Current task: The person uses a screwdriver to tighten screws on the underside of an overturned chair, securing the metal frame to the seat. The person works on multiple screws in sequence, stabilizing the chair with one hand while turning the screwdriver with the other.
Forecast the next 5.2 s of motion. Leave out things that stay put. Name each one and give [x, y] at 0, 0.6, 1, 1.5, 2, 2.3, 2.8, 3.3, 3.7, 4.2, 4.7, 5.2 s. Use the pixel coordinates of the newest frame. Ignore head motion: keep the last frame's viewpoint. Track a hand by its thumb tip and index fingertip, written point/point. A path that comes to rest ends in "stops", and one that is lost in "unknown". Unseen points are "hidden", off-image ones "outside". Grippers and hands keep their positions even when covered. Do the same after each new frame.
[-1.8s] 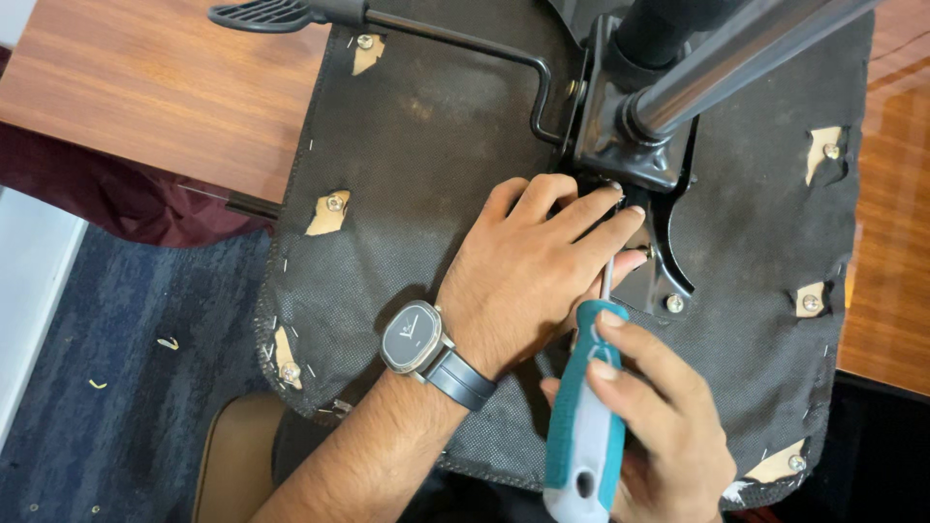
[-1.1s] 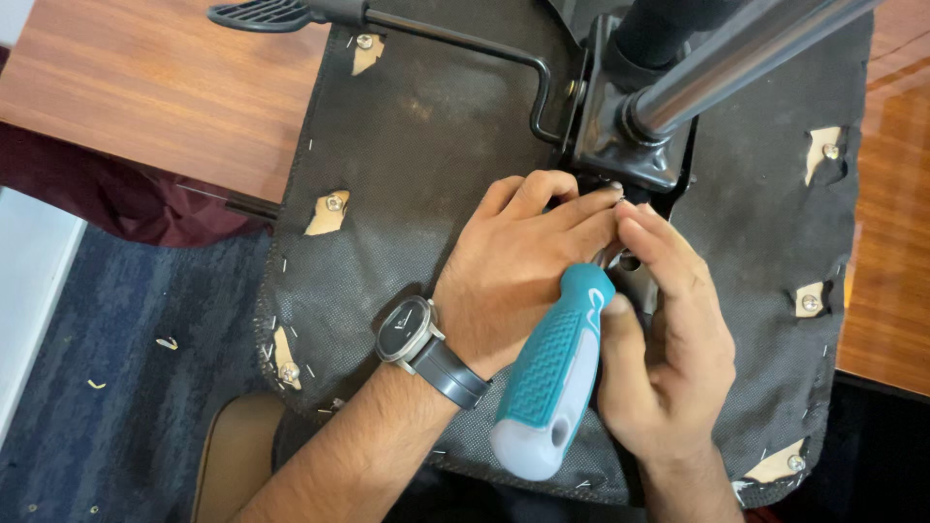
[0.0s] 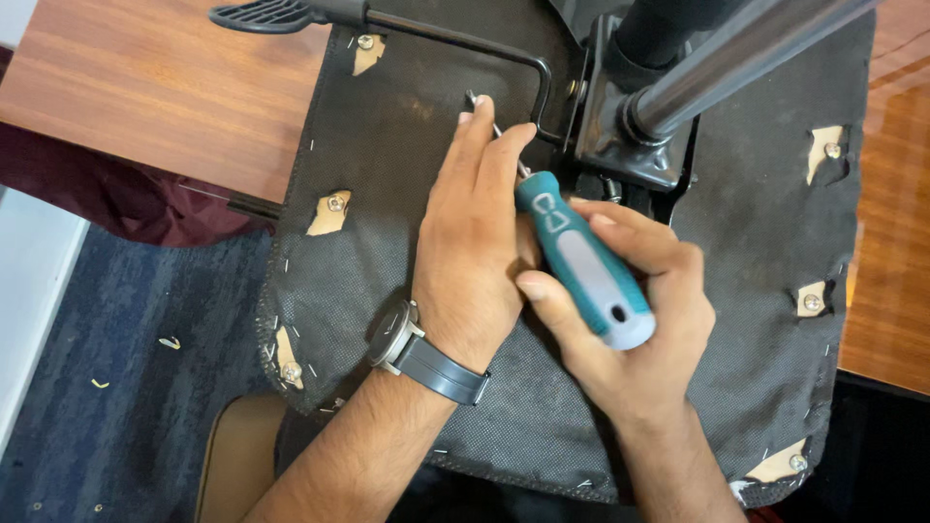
teal and grey screwdriver: [559, 232] [589, 254] [570, 255] [541, 266] [583, 262] [581, 263] [597, 260] [579, 270] [577, 267] [581, 270] [580, 269] [590, 269]
left hand: [517, 199]/[520, 123] [538, 225]/[547, 136] [554, 216]/[545, 131] [586, 209]/[556, 143] [555, 219]/[568, 130] [569, 213]/[576, 137] [568, 199]/[576, 134] [550, 216]/[578, 134] [560, 206]/[580, 131] [558, 221]/[586, 139] [567, 222]/[580, 139] [554, 220]/[579, 146]
right hand: [523, 281]/[608, 226] [543, 304]/[627, 248] [516, 311]/[617, 257] [531, 335]/[570, 290] [542, 313]/[608, 266] [542, 318]/[626, 279] [554, 323]/[646, 280] [514, 354]/[627, 285] [514, 335]/[626, 277] [530, 327]/[630, 276] [514, 331]/[590, 278] [542, 326]/[640, 280]

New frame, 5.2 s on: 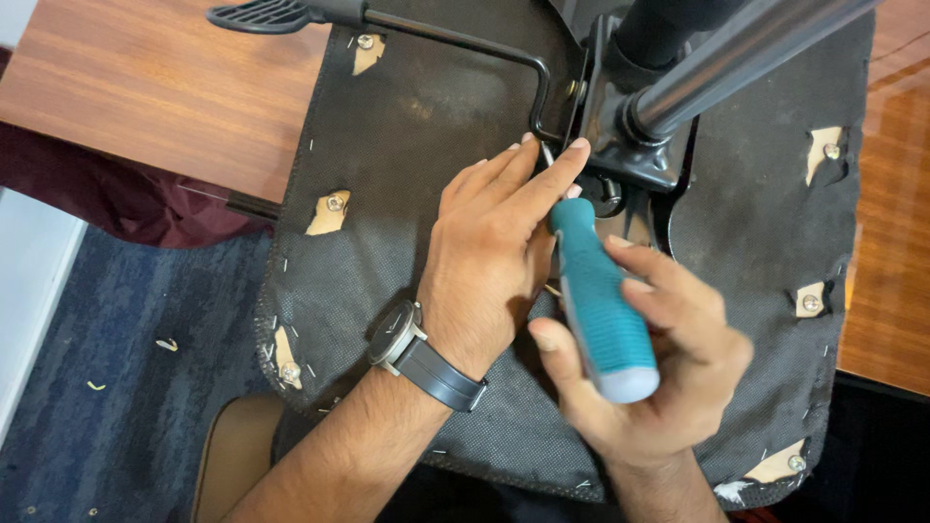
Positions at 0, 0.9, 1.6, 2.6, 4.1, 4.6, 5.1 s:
left hand: [552, 219]/[577, 144] [549, 221]/[574, 140] [559, 216]/[577, 140] [538, 224]/[573, 142] [569, 208]/[577, 139] [553, 218]/[577, 140] [566, 214]/[579, 140]
right hand: [538, 324]/[637, 278] [516, 324]/[613, 272] [527, 327]/[593, 274] [530, 327]/[634, 268] [535, 351]/[641, 281] [539, 327]/[654, 290] [537, 327]/[607, 267]

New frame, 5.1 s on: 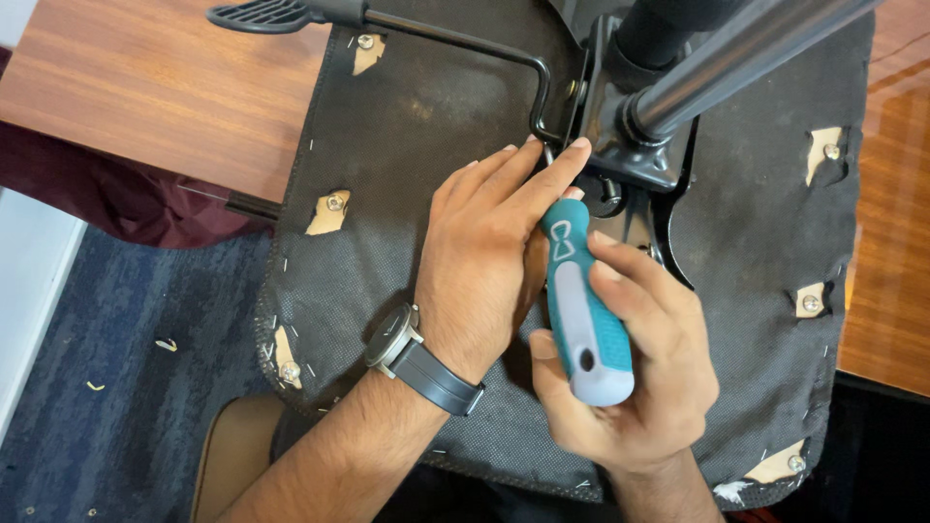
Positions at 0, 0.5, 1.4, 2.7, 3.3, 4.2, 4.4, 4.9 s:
teal and grey screwdriver: [575, 267] [574, 273] [581, 267] [583, 266] [601, 261] [586, 284] [543, 284] [587, 277]
right hand: [537, 327]/[607, 267] [536, 342]/[593, 283] [526, 335]/[636, 266] [530, 337]/[636, 277] [589, 324]/[655, 264] [527, 345]/[616, 281] [508, 347]/[576, 295] [542, 330]/[615, 267]

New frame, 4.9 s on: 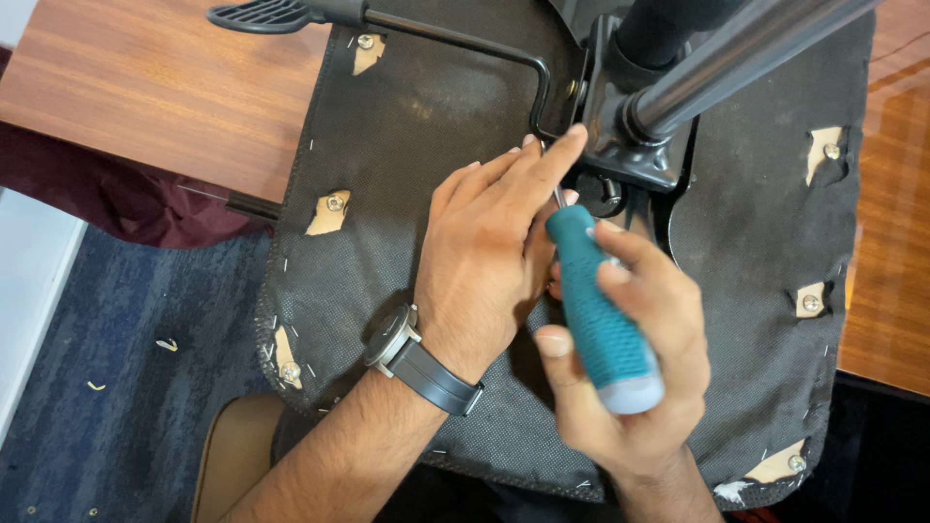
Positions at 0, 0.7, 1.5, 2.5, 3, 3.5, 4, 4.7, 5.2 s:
teal and grey screwdriver: [587, 276] [588, 270] [594, 274] [587, 263] [589, 271] [576, 268] [580, 267] [580, 266] [573, 261]
left hand: [560, 213]/[572, 131] [558, 220]/[573, 135] [548, 232]/[583, 146] [552, 229]/[577, 146] [552, 224]/[579, 147] [547, 232]/[576, 148] [536, 223]/[573, 147] stops
right hand: [542, 330]/[616, 267] [538, 333]/[616, 252] [531, 339]/[647, 278] [538, 314]/[624, 280] [537, 320]/[624, 279] [537, 330]/[609, 280] [530, 327]/[613, 279] [528, 342]/[632, 282] [522, 326]/[590, 267]

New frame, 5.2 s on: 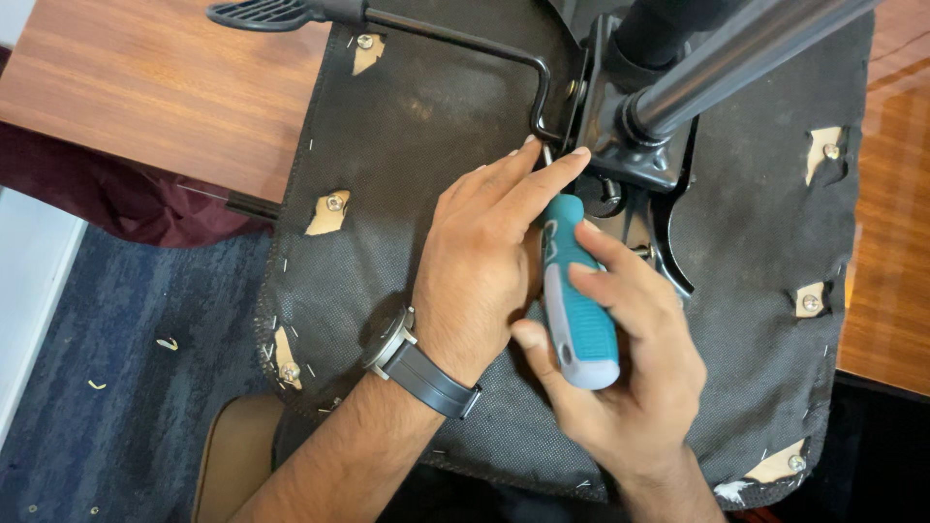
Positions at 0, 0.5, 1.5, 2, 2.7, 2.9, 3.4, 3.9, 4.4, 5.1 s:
teal and grey screwdriver: [571, 261] [575, 266] [570, 264] [584, 266] [601, 266] [611, 268] [629, 275] [633, 279] [625, 274] [608, 265]
left hand: [538, 227]/[572, 151] [540, 221]/[566, 149] [551, 220]/[572, 153] [543, 221]/[574, 169] [555, 226]/[580, 166] [563, 220]/[569, 156] [572, 221]/[568, 166] [573, 227]/[566, 180] [577, 222]/[580, 171] [563, 225]/[576, 153]
right hand: [520, 327]/[588, 268] [530, 336]/[598, 277] [532, 342]/[595, 294] [537, 348]/[623, 294] [569, 331]/[671, 289] [579, 329]/[699, 292] [603, 330]/[711, 293] [611, 329]/[722, 296] [597, 334]/[707, 293] [591, 321]/[687, 276]

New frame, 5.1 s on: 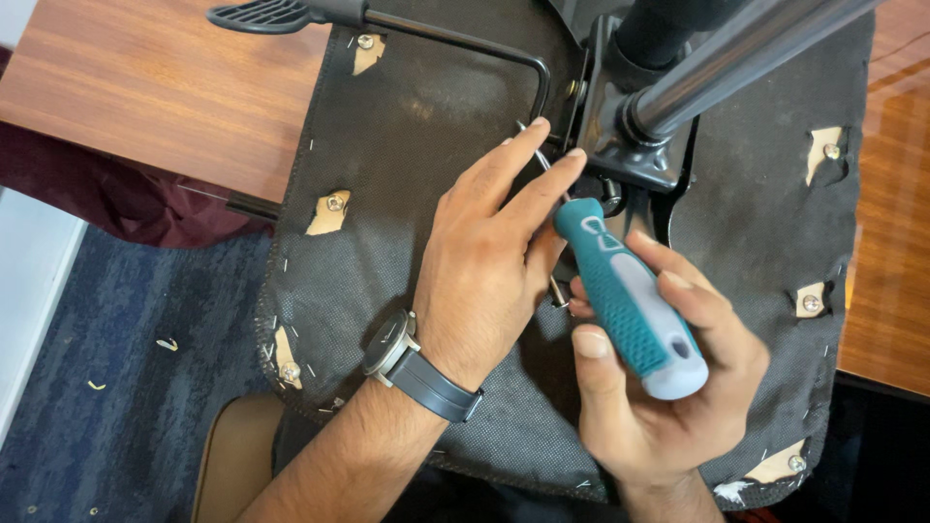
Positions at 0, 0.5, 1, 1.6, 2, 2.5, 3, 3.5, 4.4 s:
teal and grey screwdriver: [607, 266] [612, 257] [609, 257] [600, 262] [591, 258] [586, 261] [580, 262] [584, 263] [600, 258]
left hand: [562, 226]/[575, 154] [562, 233]/[570, 149] [566, 221]/[578, 150] [559, 213]/[566, 151] [548, 215]/[566, 153] [544, 211]/[556, 154] [541, 223]/[556, 153] [546, 223]/[556, 154] [553, 233]/[563, 152]
right hand: [590, 322]/[687, 277] [592, 325]/[692, 279] [589, 331]/[686, 281] [582, 331]/[659, 300] [576, 346]/[653, 302] [563, 344]/[643, 296] [545, 365]/[634, 304] [561, 360]/[627, 295] [588, 342]/[672, 297]

